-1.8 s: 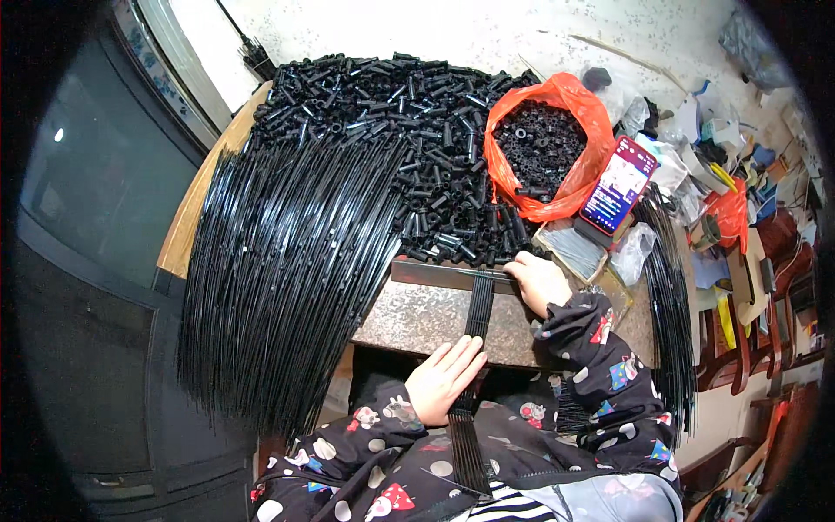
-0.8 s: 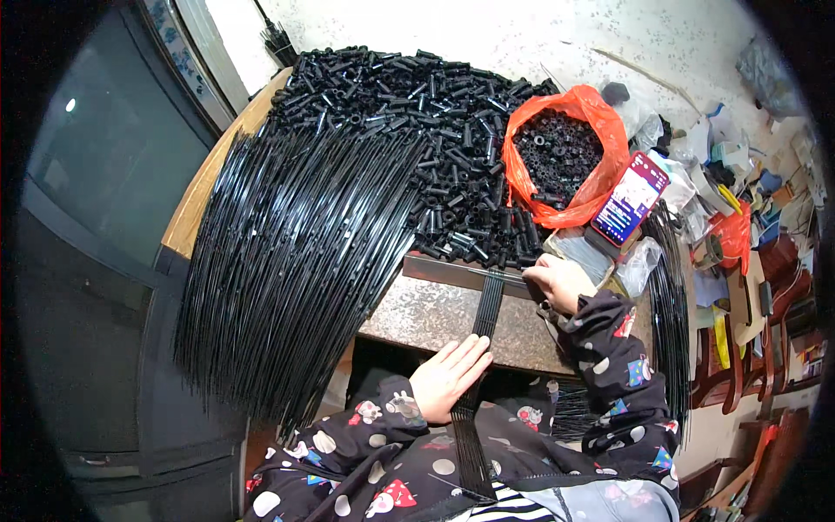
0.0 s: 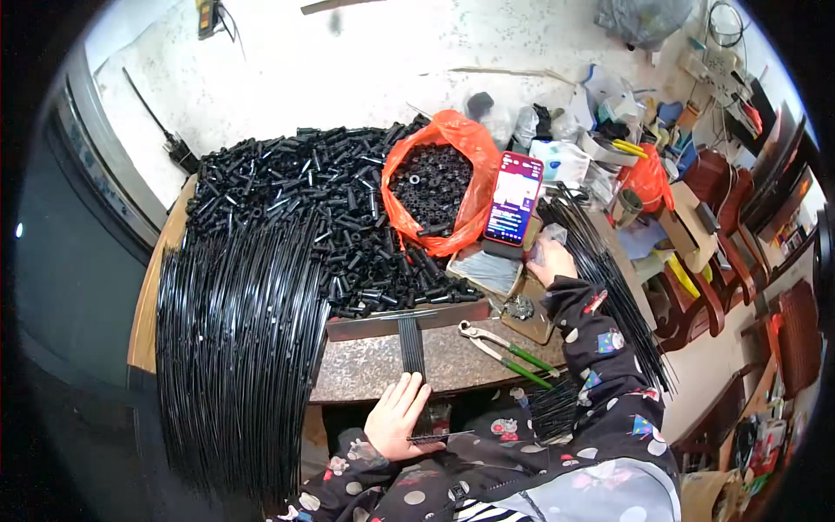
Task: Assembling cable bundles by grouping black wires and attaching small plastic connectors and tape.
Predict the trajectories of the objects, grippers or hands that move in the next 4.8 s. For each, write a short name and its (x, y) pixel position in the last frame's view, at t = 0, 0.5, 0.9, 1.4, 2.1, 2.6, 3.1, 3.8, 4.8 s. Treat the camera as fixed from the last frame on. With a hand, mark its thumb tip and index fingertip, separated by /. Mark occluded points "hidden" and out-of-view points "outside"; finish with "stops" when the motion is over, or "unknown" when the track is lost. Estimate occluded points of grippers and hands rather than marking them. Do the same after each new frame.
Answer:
bundle of thin black rods: (417, 398) (422, 398) (435, 407) (436, 406) (438, 405) (419, 394) (426, 393) (446, 383) (421, 369)
left hand: (449, 453)/(435, 400) (452, 453)/(437, 399) (462, 456)/(452, 401) unknown
right hand: (537, 274)/(546, 254) (562, 245)/(571, 243) (501, 281)/(503, 267) (461, 301)/(464, 292) (432, 334)/(430, 325) (543, 273)/(547, 266) (467, 437)/(429, 376) (569, 396)/(550, 369) (437, 372)/(420, 374)

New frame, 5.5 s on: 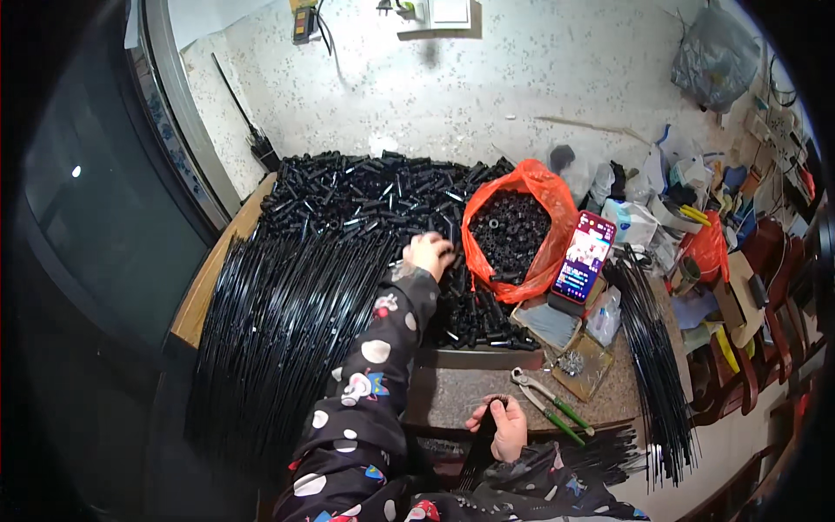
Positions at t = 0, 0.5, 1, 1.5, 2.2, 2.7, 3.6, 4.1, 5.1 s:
bundle of thin black rods: (479, 450) (468, 471) (470, 486) (468, 488) (467, 496) stops
black plastic connector sleeve: hidden hidden (437, 376) (411, 363) (421, 409) (418, 410) (431, 435) (436, 422) (420, 412)
thin metal wire: (493, 399) (483, 398) (479, 402) (476, 406) (482, 413) (482, 413) (481, 410) (470, 410) hidden
left hand: (458, 272)/(458, 259) (468, 335)/(469, 331) (468, 382)/(465, 381) (455, 380)/(453, 380) (464, 439)/(472, 421) (464, 440)/(470, 422) (474, 442)/(471, 420) (467, 428)/(466, 414) (450, 432)/(458, 418)
right hand: (506, 414)/(497, 413) (499, 410)/(489, 409) (510, 413)/(506, 409) (493, 419)/(487, 414) (487, 430)/(496, 420) (485, 432)/(493, 422) (480, 432)/(489, 422) (481, 427)/(474, 426) (469, 443)/(457, 443)

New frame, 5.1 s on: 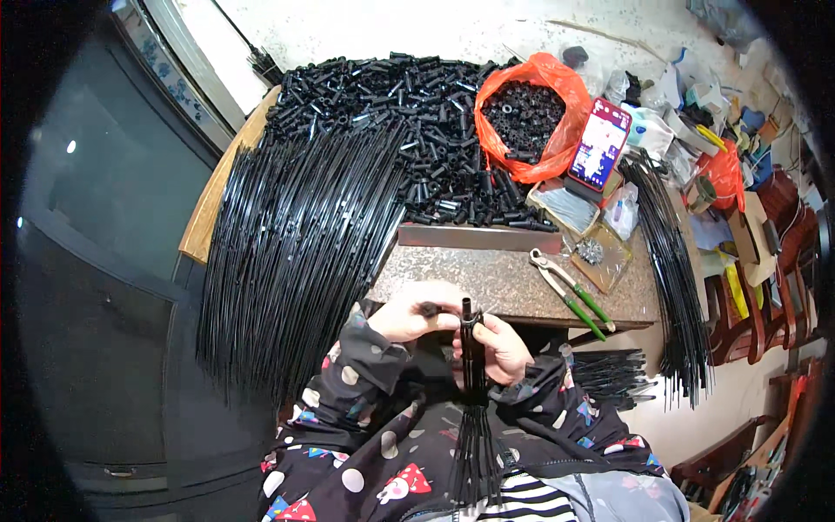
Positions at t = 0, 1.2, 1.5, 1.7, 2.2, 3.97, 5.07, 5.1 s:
bundle of thin black rods: (475, 402) (476, 407) (476, 406) (475, 407) (481, 404) (456, 345) (478, 316) (485, 324)
black plastic connector sleeve: (429, 309) (465, 283) (463, 290) (485, 298) (498, 297) (461, 293) (491, 305) (499, 314)
black plastic connector tube: (466, 312) (472, 319) (469, 321) (482, 326) (496, 324) hidden hidden hidden
left hand: (461, 330)/(468, 315) (478, 320)/(479, 303) (473, 319)/(475, 307) (491, 352)/(489, 314) (504, 344)/(505, 316) (483, 355)/(482, 321) (495, 332)/(499, 308) (499, 336)/(503, 311)
right hand: (481, 343)/(469, 344) (487, 341)/(478, 336) (484, 343)/(476, 342) (499, 341)/(489, 338) (514, 342)/(503, 332) (474, 349)/(489, 329) (504, 339)/(504, 335) (510, 338)/(509, 340)

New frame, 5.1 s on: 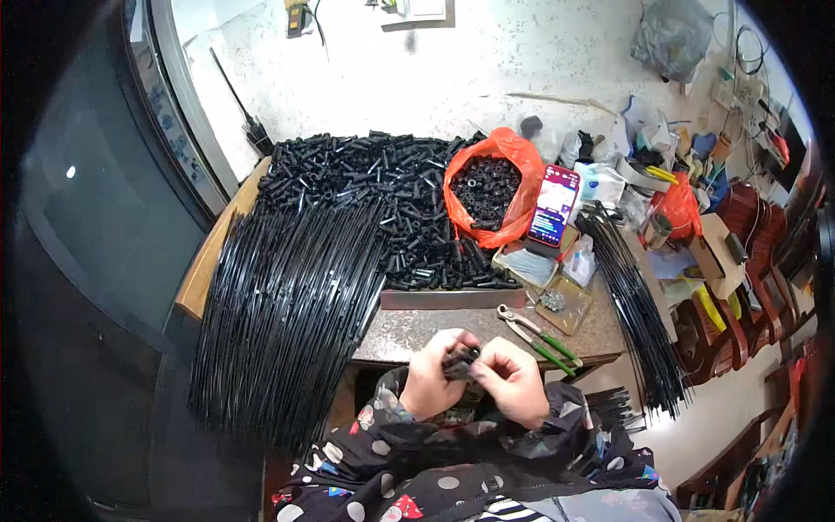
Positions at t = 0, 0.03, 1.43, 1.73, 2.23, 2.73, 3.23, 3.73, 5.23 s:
bundle of thin black rods: (458, 365) (464, 372) (417, 343) (399, 336) (403, 332) (392, 323) (393, 322) (406, 330) (381, 349)
green-handled pincers: (536, 338) (536, 338) (499, 404) (491, 351) (496, 363) (487, 375) (491, 381) (464, 399) (498, 349)
black plastic connector sleeve: (468, 355) (476, 362) (418, 315) (405, 308) (413, 307) (401, 292) (402, 282) (428, 295) (380, 325)
left hand: (473, 379)/(475, 357) (477, 382)/(480, 359) (480, 404)/(444, 292) (478, 386)/(433, 301) (470, 407)/(448, 324) (467, 401)/(436, 309) (473, 378)/(443, 301) (471, 366)/(453, 332) (425, 372)/(420, 359)
right hand: (482, 383)/(482, 380) (487, 382)/(487, 384) (526, 431)/(511, 440) (537, 389)/(527, 356) (537, 391)/(528, 366) (532, 422)/(514, 395) (523, 411)/(512, 385) (489, 447)/(474, 436) (546, 402)/(543, 381)

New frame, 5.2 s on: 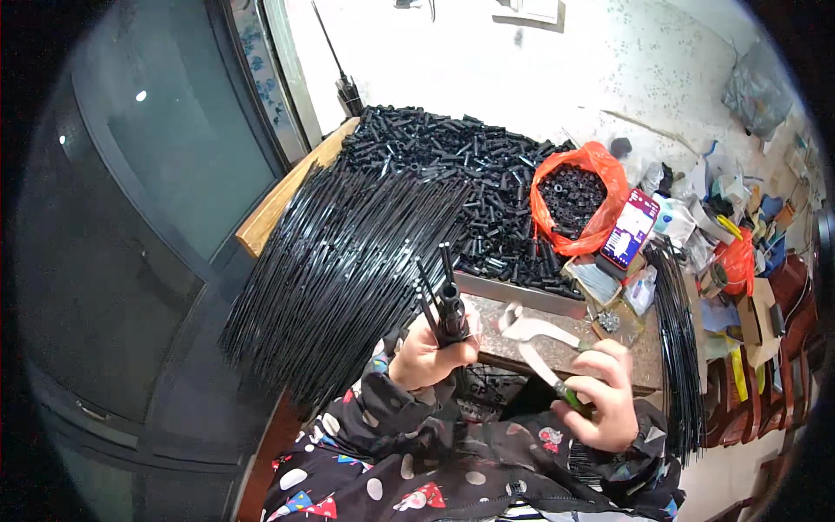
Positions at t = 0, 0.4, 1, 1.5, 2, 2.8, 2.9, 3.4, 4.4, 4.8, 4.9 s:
bundle of thin black rods: (446, 326) (443, 317) (427, 310) (470, 323) (475, 315) (471, 326) (436, 326) (446, 339) (534, 363) (527, 368) (534, 367)
green-handled pincers: (551, 355) (540, 351) (525, 358) (536, 384) (536, 374) (511, 386) (553, 354) (584, 333) (622, 322) (625, 333) (629, 354)
black plastic connector sleeve: (451, 303) (450, 282) (434, 295) (486, 295) (493, 290) (468, 302) (435, 314) (448, 333) (551, 347) (542, 352) (552, 350)
left hand: (484, 359)/(479, 345) (476, 339)/(477, 336) (474, 333)/(475, 321) (527, 389)/(506, 326) (532, 390)/(515, 319) (515, 364)/(505, 333) (500, 364)/(487, 323) (503, 389)/(496, 336) (578, 403)/(572, 340) (570, 404)/(557, 341) (567, 404)/(548, 335)
right hand: (580, 418)/(584, 396) (598, 400)/(594, 385) (551, 402)/(554, 372) (563, 427)/(561, 414) (555, 414)/(554, 389) (494, 441)/(495, 443) (532, 402)/(530, 401) (607, 362)/(605, 349) (564, 377)/(577, 369) (556, 388)/(571, 380) (552, 392)/(570, 379)

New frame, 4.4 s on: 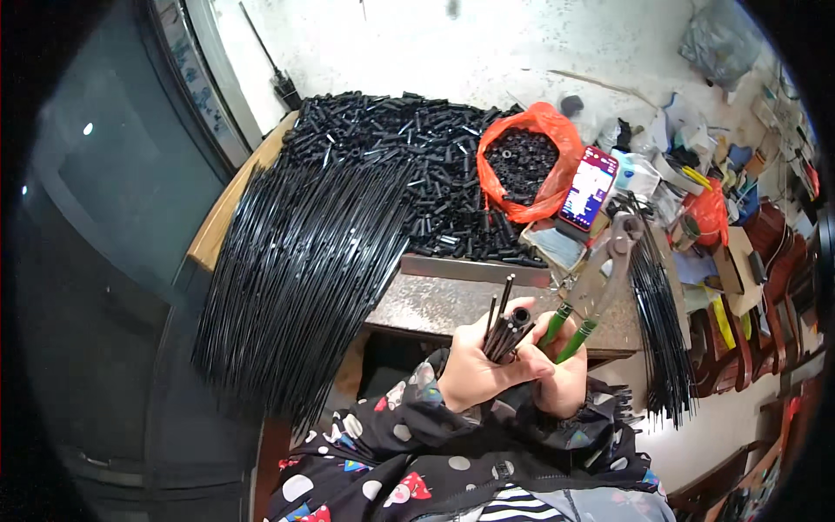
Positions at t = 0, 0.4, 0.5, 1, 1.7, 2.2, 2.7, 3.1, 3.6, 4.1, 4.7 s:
bundle of thin black rods: (501, 342) (494, 348) (502, 345) (418, 313) (454, 322) (439, 326) (403, 325) (324, 315) (580, 355) (508, 355) (521, 329)
green-handled pincers: (590, 290) (593, 303) (601, 325) (500, 373) (518, 364) (505, 375) (542, 316) (550, 311) (557, 309) (557, 309) hidden
black plastic connector sleeve: (517, 322) (508, 330) (518, 325) (420, 298) (475, 309) (444, 307) (405, 318) (240, 277) hidden hidden hidden
left hand: (554, 378)/(539, 313) (545, 380)/(522, 315) (542, 380)/(512, 310) (483, 367)/(464, 281) (505, 346)/(485, 329) (509, 347)/(483, 325) (457, 344)/(443, 340) (283, 311)/(301, 319) (445, 363)/(472, 370) (502, 353)/(506, 347) (514, 245)/(516, 239)
right hand: (535, 353)/(549, 343) (527, 366)/(542, 356) (523, 371)/(542, 355) (524, 421)/(509, 411) (561, 404)/(543, 371) (528, 413)/(513, 377) (552, 355)/(567, 344) (556, 351)/(575, 337) (726, 342)/(704, 317) (552, 347)/(541, 338) (567, 305)/(551, 298)

